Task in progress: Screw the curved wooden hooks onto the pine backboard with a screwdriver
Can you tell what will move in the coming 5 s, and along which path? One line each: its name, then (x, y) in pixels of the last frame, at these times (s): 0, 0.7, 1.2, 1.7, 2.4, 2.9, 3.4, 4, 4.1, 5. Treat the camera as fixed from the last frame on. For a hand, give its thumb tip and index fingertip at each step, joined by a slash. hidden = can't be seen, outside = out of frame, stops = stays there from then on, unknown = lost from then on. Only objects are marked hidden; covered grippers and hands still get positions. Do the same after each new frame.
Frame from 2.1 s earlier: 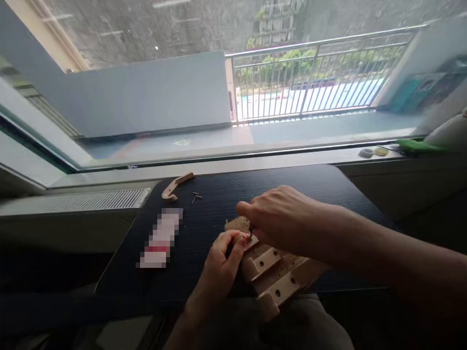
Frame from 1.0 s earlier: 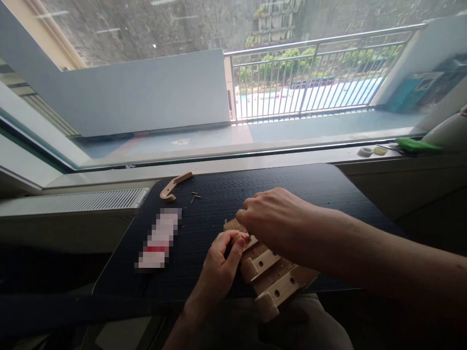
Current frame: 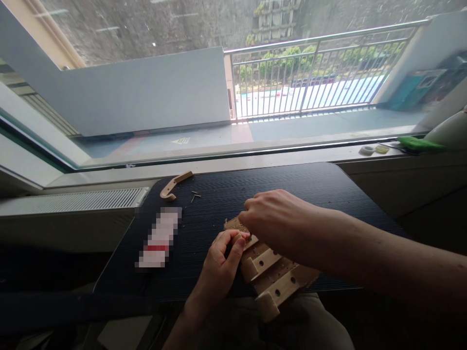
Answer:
pine backboard with wooden hooks: (273, 265) (275, 266) (272, 266) (273, 265) (274, 265) (273, 265) (274, 261) (278, 257) (273, 248) (276, 250)
black-handled screwdriver: hidden (251, 230) (251, 230) (250, 230) (249, 232) (248, 233) (275, 204) (299, 269) (298, 243) (316, 244)
left hand: (243, 238)/(247, 237) (244, 239)/(247, 239) (244, 239)/(247, 238) (242, 239)/(247, 240) (243, 239)/(247, 239) (243, 239)/(247, 239) (242, 242)/(248, 238) (234, 232)/(239, 228) (232, 238)/(236, 236) (279, 273)/(283, 262)
right hand: (260, 238)/(256, 238) (256, 237)/(245, 223) (261, 235)/(256, 237) (260, 234)/(253, 229) (250, 227)/(254, 226) (257, 227)/(256, 232) (271, 211)/(277, 213) (321, 273)/(309, 264) (313, 247)/(305, 241) (323, 246)/(314, 241)

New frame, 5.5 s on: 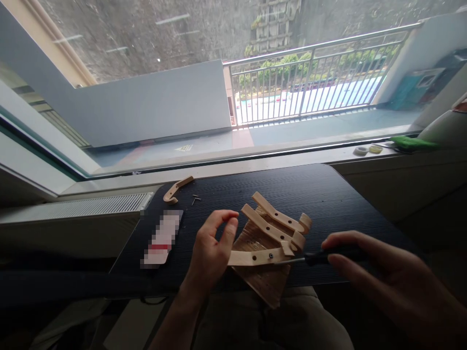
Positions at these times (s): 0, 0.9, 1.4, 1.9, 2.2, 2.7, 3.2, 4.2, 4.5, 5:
pine backboard with wooden hooks: (265, 253) (255, 242) (257, 241) (253, 243) (251, 238) (240, 233) (235, 233) (231, 236) (231, 228) (233, 215)
black-handled screwdriver: (314, 258) (291, 230) (290, 234) (290, 257) (281, 236) (260, 213) (274, 232) (256, 221) (262, 227) (267, 223)
left hand: (237, 221)/(240, 216) (280, 312)/(260, 269) (247, 270)/(255, 260) (228, 196)/(231, 191) (234, 198)/(238, 204) (223, 216)/(229, 217) (209, 224)/(214, 214) (209, 217)/(216, 210) (208, 222)/(211, 208) (218, 217)/(210, 197)
right hand: (326, 260)/(320, 248) (305, 228)/(300, 224) (304, 235)/(299, 229) (307, 254)/(299, 250) (294, 234)/(288, 231) (273, 214)/(267, 209) (282, 245)/(281, 232) (263, 228)/(255, 219) (272, 238)/(258, 227) (272, 233)/(266, 218)

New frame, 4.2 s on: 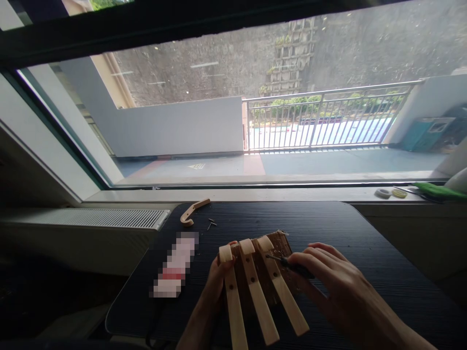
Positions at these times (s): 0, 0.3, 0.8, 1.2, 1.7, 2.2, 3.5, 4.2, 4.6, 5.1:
pine backboard with wooden hooks: (258, 277) (256, 267) (256, 250) (255, 246) (262, 239) (273, 241) (261, 236) (269, 235) (267, 234) (260, 236)
black-handled screwdriver: (289, 264) (294, 273) (294, 266) (301, 285) (298, 273) (318, 226) (300, 300) (279, 285) stops
left hand: (237, 252)/(240, 242) (235, 256)/(233, 239) (242, 251)/(232, 227) (234, 244)/(239, 242) (252, 255)/(251, 246) (268, 299)/(251, 257) (249, 246)/(234, 227) (256, 251)/(260, 247) (257, 246)/(260, 220) (251, 257)/(234, 236)
right hand: (296, 274)/(288, 263) (305, 288)/(291, 272) (300, 279)/(293, 261) (317, 300)/(303, 286) (299, 267)/(292, 260) (314, 241)/(308, 234) (304, 319)/(296, 299) (284, 297)/(279, 278) stops

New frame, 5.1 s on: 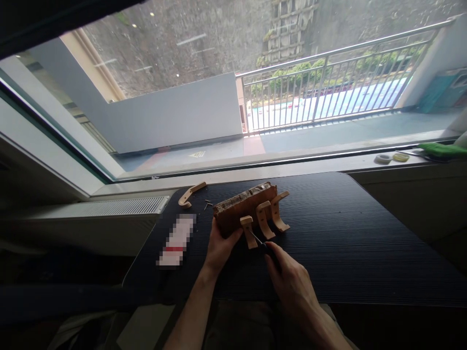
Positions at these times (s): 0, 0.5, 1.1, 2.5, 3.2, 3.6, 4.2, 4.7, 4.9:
left hand: (240, 229)/(225, 212) (244, 228)/(224, 213) (242, 229)/(225, 214) (237, 232)/(229, 218) stops

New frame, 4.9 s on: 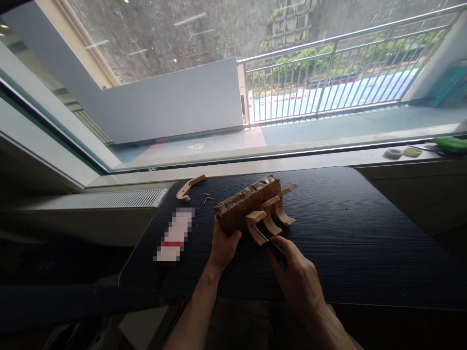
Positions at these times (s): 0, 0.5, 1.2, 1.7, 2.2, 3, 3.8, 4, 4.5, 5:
pine backboard with wooden hooks: (252, 205) (252, 206) (252, 207) (252, 206) (252, 206) (252, 206) (253, 206) (252, 206) (256, 210) (256, 216)
black-handled screwdriver: (273, 246) (273, 244) (274, 246) (271, 246) (272, 245) (272, 246) (272, 246) (271, 245) (275, 246) (280, 257)
left hand: (239, 229)/(231, 214) (239, 230)/(230, 213) (239, 230)/(231, 214) (239, 230)/(231, 215) (239, 230)/(231, 214) (239, 230)/(232, 216) (239, 230)/(231, 215) (243, 228)/(231, 214) (245, 230)/(232, 213) (246, 235)/(233, 217)
right hand: (275, 250)/(273, 238) (275, 246)/(273, 239) (275, 247)/(273, 238) (270, 249)/(272, 238) (271, 246)/(269, 238) (271, 246)/(270, 240) (271, 247)/(269, 234) (272, 248)/(269, 238) (273, 249)/(273, 235) (279, 259)/(277, 251)

